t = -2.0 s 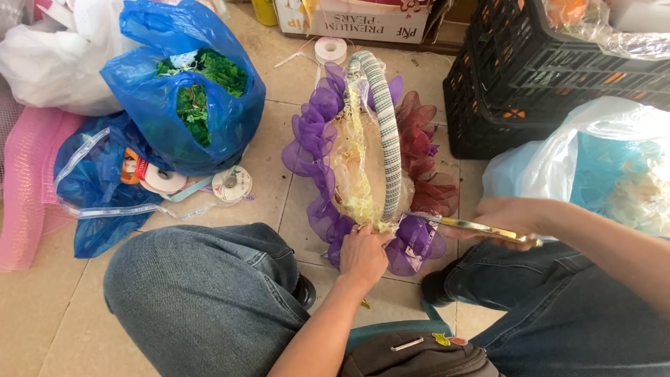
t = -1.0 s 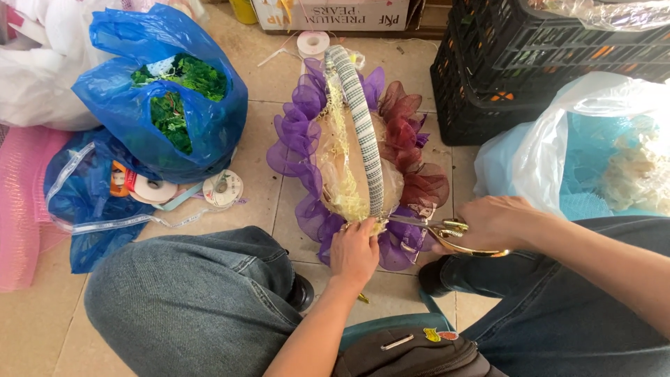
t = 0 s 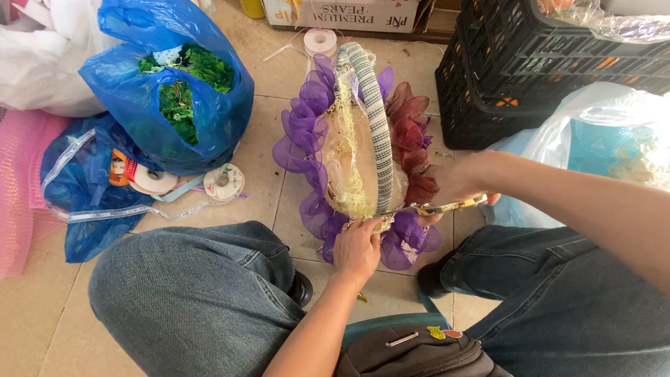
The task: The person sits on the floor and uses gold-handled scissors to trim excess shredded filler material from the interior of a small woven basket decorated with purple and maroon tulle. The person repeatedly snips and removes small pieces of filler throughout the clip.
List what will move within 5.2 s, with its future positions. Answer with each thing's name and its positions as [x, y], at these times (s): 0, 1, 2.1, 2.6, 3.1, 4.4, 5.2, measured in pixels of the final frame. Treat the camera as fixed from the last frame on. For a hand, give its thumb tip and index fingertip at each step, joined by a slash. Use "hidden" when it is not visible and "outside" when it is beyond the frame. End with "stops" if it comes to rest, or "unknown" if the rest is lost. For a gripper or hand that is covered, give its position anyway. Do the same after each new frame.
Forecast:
gold-handled scissors: [427, 209] [412, 201] [431, 242] [441, 254] [430, 259] [435, 233] [405, 227]
left hand: [376, 236]/[380, 224] [377, 236]/[381, 225] [375, 230]/[373, 225] [358, 238]/[356, 231] [361, 258]/[363, 249] [337, 225]/[332, 222] [316, 201]/[316, 202]
right hand: [417, 226]/[451, 207] [409, 219]/[443, 202] [435, 253]/[452, 250] [432, 267]/[454, 272] [407, 272]/[445, 276] [423, 237]/[437, 254] [396, 203]/[393, 235]

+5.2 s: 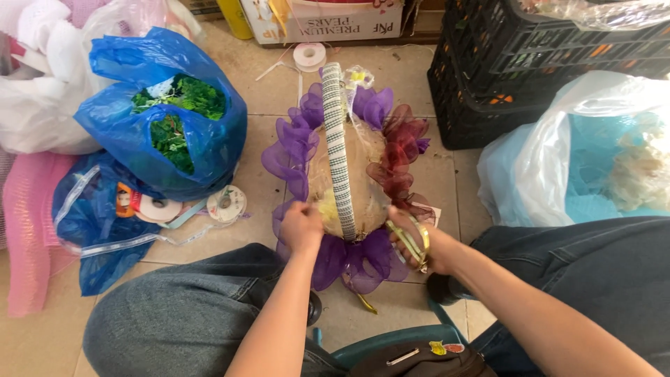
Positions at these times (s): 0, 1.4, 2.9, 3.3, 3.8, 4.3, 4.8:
gold-handled scissors: [402, 230] [459, 201] [495, 183] [410, 162] [436, 171] [440, 193] [419, 182]
basket with purple and maroon tulle: [349, 180] [361, 200] [357, 178] [333, 170] [337, 172] [332, 169] [347, 183]
left hand: [314, 211]/[314, 211] [324, 137]/[323, 139] [281, 91]/[274, 88] [380, 212]/[371, 183] [387, 192]/[380, 178] [394, 189]/[381, 175] [411, 214]/[403, 212]
right hand: [390, 207]/[391, 239] [450, 194]/[437, 224] [476, 184]/[473, 210] [395, 191]/[406, 168] [416, 196]/[427, 188] [419, 210]/[435, 215] [405, 214]/[418, 195]

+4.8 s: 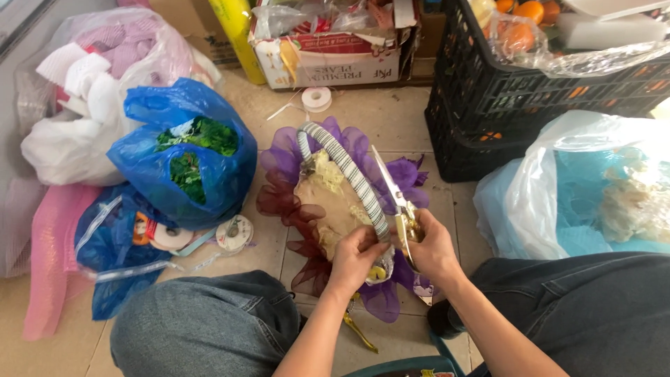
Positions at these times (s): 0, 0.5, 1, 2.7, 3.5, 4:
gold-handled scissors: [402, 212] [399, 212] [417, 220] [408, 274] [405, 270] [446, 190]
basket with purple and maroon tulle: [338, 212] [333, 211] [337, 211] [357, 240] [352, 243] [360, 244]
left hand: [395, 240]/[388, 239] [380, 253]/[377, 237] [387, 244]/[390, 238] [342, 197]/[348, 189] [354, 202]/[364, 201] [385, 218]/[394, 207]
right hand: [390, 241]/[402, 223] [389, 240]/[401, 232] [397, 238]/[408, 237] [421, 277]/[395, 302] [400, 285]/[409, 301] [432, 206]/[422, 214]

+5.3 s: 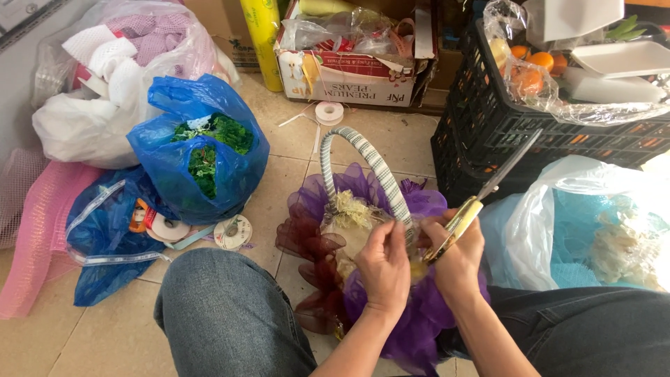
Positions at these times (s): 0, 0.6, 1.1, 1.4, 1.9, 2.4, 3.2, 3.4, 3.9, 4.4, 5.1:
gold-handled scissors: [468, 212] [468, 216] [503, 263] [456, 226] [395, 230] [398, 226] [410, 241] [421, 247] [419, 263] [388, 239] [376, 246]
basket with purple and maroon tulle: [366, 251] [366, 245] [334, 189] [325, 184] [318, 208] [325, 209] [327, 209] [326, 211] [321, 208] [310, 211] [312, 209]
left hand: [402, 226]/[402, 224] [367, 172]/[383, 170] [378, 135]/[379, 167] [354, 155]/[360, 167] [366, 180]/[373, 183] [369, 245]/[367, 241] [366, 246]/[367, 243] [355, 247]/[358, 247] [352, 248]/[354, 248] [354, 252]/[356, 253] [363, 259]/[363, 263]
right hand: [427, 222]/[443, 217] [422, 227]/[440, 225] [459, 253]/[471, 257] [425, 246]/[438, 246] [374, 250]/[388, 242] [377, 234]/[393, 236] [393, 266]/[405, 257] [402, 265]/[410, 268] [395, 265]/[427, 294] [359, 245]/[411, 267] [359, 244]/[384, 270]

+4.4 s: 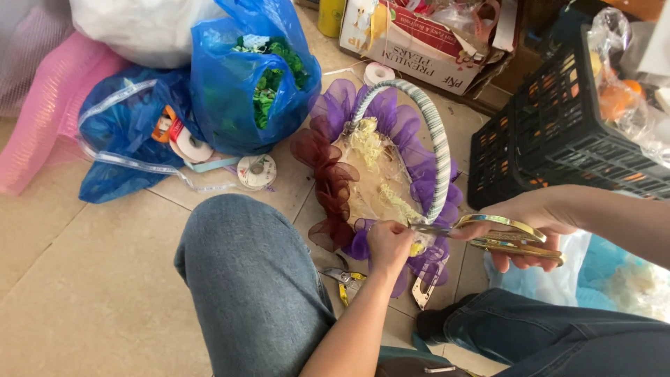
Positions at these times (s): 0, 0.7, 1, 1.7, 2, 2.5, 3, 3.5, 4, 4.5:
gold-handled scissors: [487, 236] [451, 237] [463, 246] [444, 207] [451, 215] [467, 250] [514, 229] [469, 243] [461, 173] [489, 196]
basket with purple and maroon tulle: [377, 180] [374, 178] [374, 178] [377, 173] [376, 177] [376, 181] [385, 173] [374, 183] [365, 188] [366, 191]
left hand: [414, 235]/[416, 236] [416, 242]/[417, 247] [412, 243]/[407, 241] [412, 252]/[423, 242] [434, 224]/[411, 211] [428, 209]/[415, 210] [420, 217]/[415, 209] [410, 218]/[405, 214] [420, 224]/[420, 220] [438, 217]/[432, 223]
right hand: [451, 233]/[506, 270] [431, 229]/[453, 262] [450, 247]/[460, 275] [424, 222]/[442, 220] [422, 225]/[436, 223] [435, 254]/[447, 255] [485, 238]/[488, 244] [445, 246]/[452, 251] [430, 201]/[450, 188] [463, 216]/[477, 215]

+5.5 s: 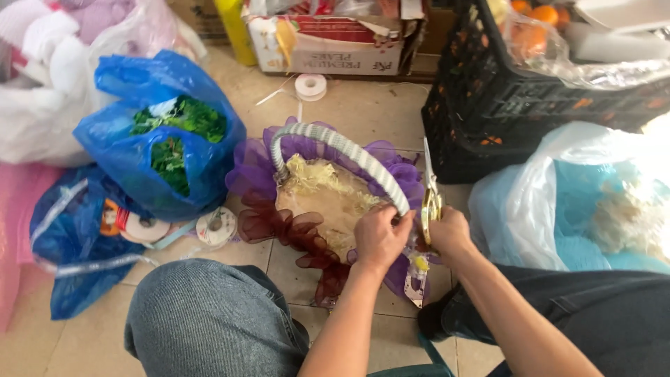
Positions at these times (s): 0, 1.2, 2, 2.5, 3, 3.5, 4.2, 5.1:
gold-handled scissors: [430, 199] [433, 204] [449, 206] [433, 207] [436, 209] [442, 214] [430, 164] [454, 206]
basket with purple and maroon tulle: [330, 209] [351, 202] [344, 201] [339, 202] [340, 199] [340, 199] [346, 202] [347, 198]
left hand: [418, 215]/[404, 224] [417, 211]/[413, 213] [405, 212]/[403, 213] [405, 214]/[401, 217] [404, 220]/[401, 219] [402, 236]/[401, 235] [402, 207]/[394, 205] [416, 249]/[418, 244]
right hand: [415, 220]/[424, 218] [413, 228]/[429, 222] [419, 231]/[440, 221] [405, 226]/[418, 222] [409, 227]/[422, 221] [415, 229]/[430, 227] [413, 195]/[424, 186] [427, 212]/[435, 218]

